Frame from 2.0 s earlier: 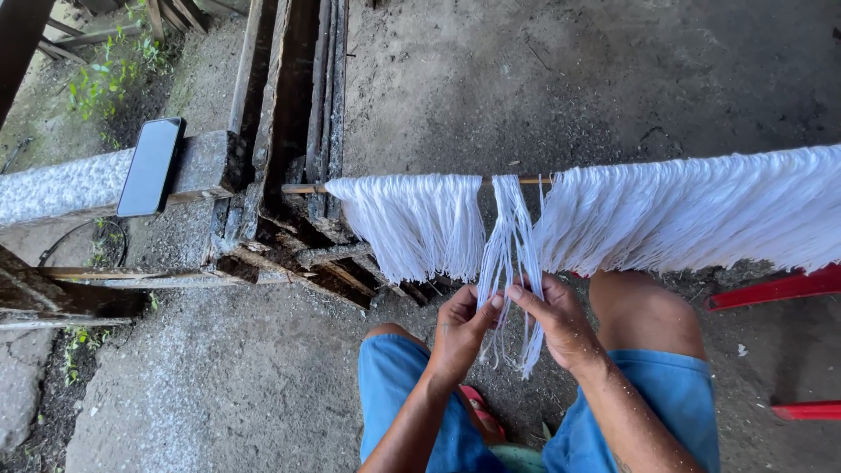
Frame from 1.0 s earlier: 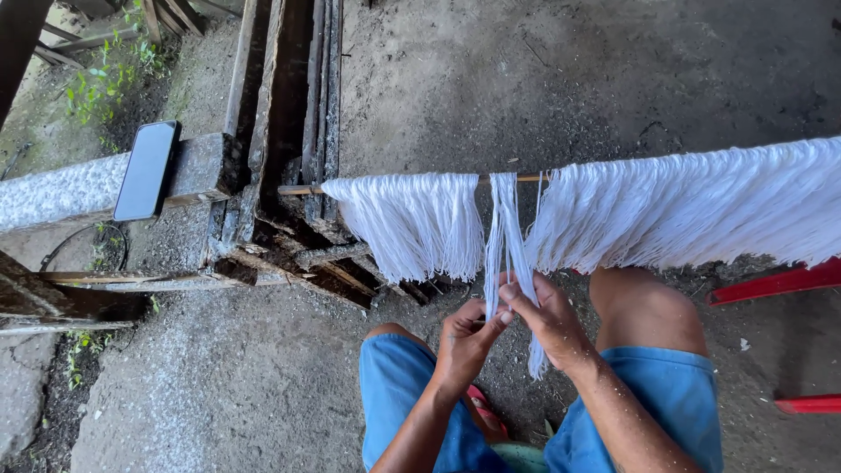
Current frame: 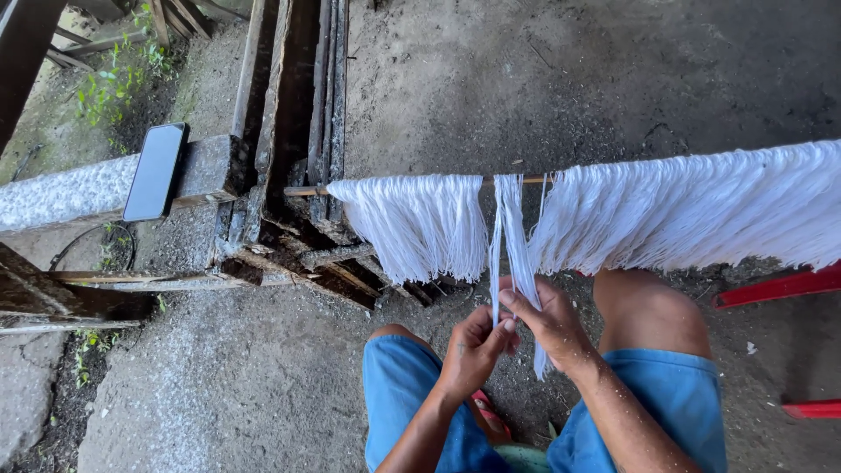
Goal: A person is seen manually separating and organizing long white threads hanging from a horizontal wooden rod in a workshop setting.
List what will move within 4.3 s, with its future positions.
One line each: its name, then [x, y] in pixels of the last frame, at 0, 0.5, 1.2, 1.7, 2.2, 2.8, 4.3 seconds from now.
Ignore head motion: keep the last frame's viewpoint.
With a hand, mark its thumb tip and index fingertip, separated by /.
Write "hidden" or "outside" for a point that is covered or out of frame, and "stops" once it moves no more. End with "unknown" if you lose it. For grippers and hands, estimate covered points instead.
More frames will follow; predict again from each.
small bundle of white threads: [515, 256] [520, 258] [523, 254] [520, 255] [521, 255] [515, 256] [491, 218]
left hand: [510, 321]/[508, 330] [510, 311]/[504, 309] [493, 315]/[492, 319] [500, 313]/[494, 320] [503, 321]/[495, 327] [492, 316]/[491, 320] [532, 230]/[502, 200]
right hand: [507, 293]/[497, 287] [507, 294]/[506, 293] [522, 290]/[529, 286] [509, 293]/[507, 295] [511, 296]/[504, 292] [497, 304]/[497, 312] [496, 337]/[500, 348]

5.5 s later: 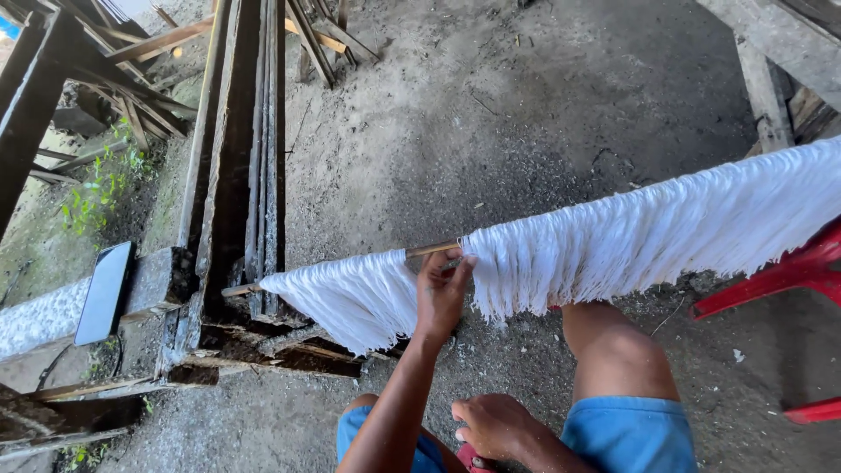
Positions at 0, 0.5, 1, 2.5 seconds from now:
small bundle of white threads: [469, 267] [451, 268] [442, 264] [450, 307]
left hand: [467, 261]/[465, 261] [448, 258]/[451, 273] [460, 257]/[463, 271] [461, 356]/[477, 369]
right hand: [460, 434]/[469, 421] [458, 433]/[465, 420] [459, 433]/[465, 420] [478, 342]/[474, 331]

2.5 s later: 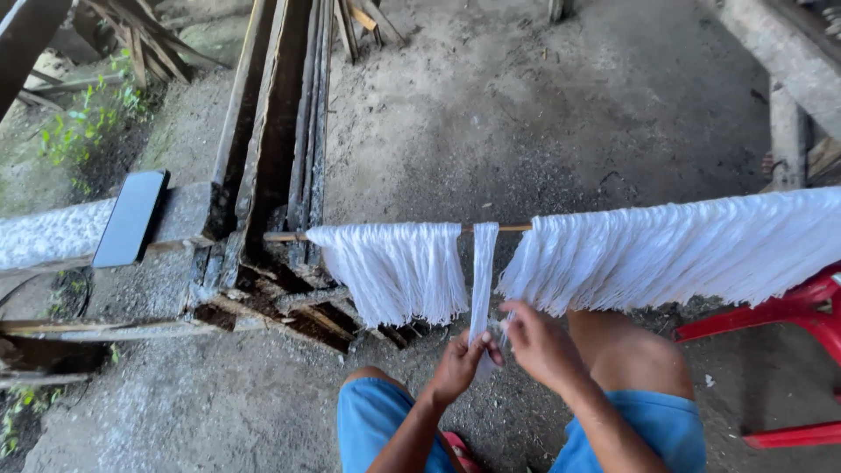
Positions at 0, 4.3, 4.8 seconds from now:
small bundle of white threads: [482, 289] [461, 280] [457, 276]
left hand: [488, 337]/[500, 353] [465, 332]/[470, 353] [459, 330]/[463, 352]

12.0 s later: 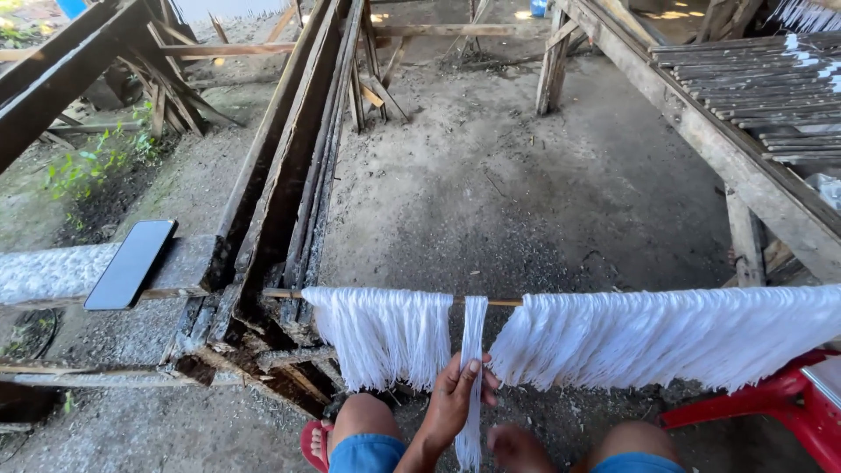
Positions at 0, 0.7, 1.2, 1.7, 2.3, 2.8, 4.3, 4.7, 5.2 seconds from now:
small bundle of white threads: [472, 368] [479, 363] [483, 371] [491, 355] [472, 361] [475, 379] [461, 370] [479, 364] [475, 360]
left hand: [475, 362]/[492, 358] [476, 349]/[478, 369] [478, 348]/[490, 349] [496, 329]/[499, 323] [476, 403]/[489, 414] [475, 412]/[482, 420] [462, 421]/[468, 420] [450, 403]/[457, 403] [463, 414]/[463, 423]

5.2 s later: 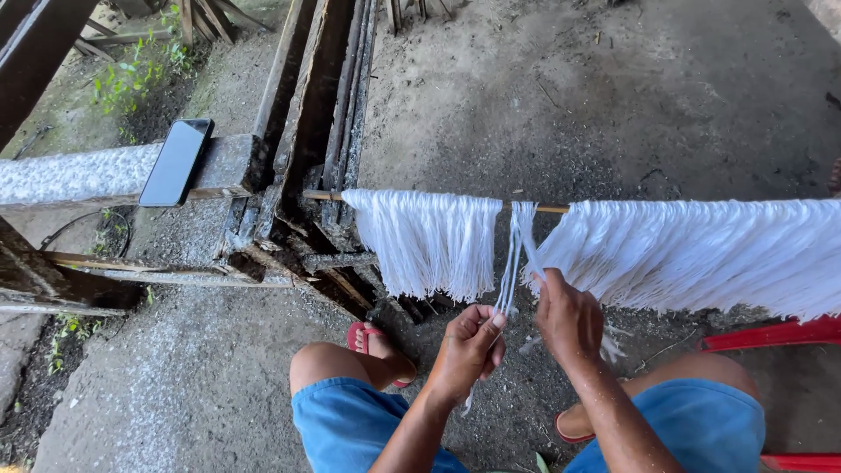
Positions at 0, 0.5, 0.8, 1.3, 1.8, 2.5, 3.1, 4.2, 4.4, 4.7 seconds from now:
small bundle of white threads: [518, 269] [530, 275] [530, 272] [504, 244] hidden hidden hidden hidden hidden hidden
small bundle of white threads: hidden hidden hidden hidden hidden [546, 238] [520, 286] [522, 286] [528, 289] [522, 278]
left hand: [502, 318]/[501, 327] [494, 324]/[491, 333] [488, 344]/[499, 354] [553, 286]/[552, 266] [556, 237]/[548, 229] [546, 220]/[556, 220] [526, 302]/[536, 304] [513, 324]/[513, 328] [532, 333]/[530, 332] [511, 329]/[505, 335]
right hand: [544, 284]/[543, 277] [523, 313]/[520, 314] [536, 307]/[518, 302] [472, 363]/[470, 371] [531, 389]/[529, 383] [528, 393]/[527, 389] [551, 343]/[540, 344] [539, 313]/[535, 324] [534, 319]/[531, 330] [561, 317]/[556, 323]

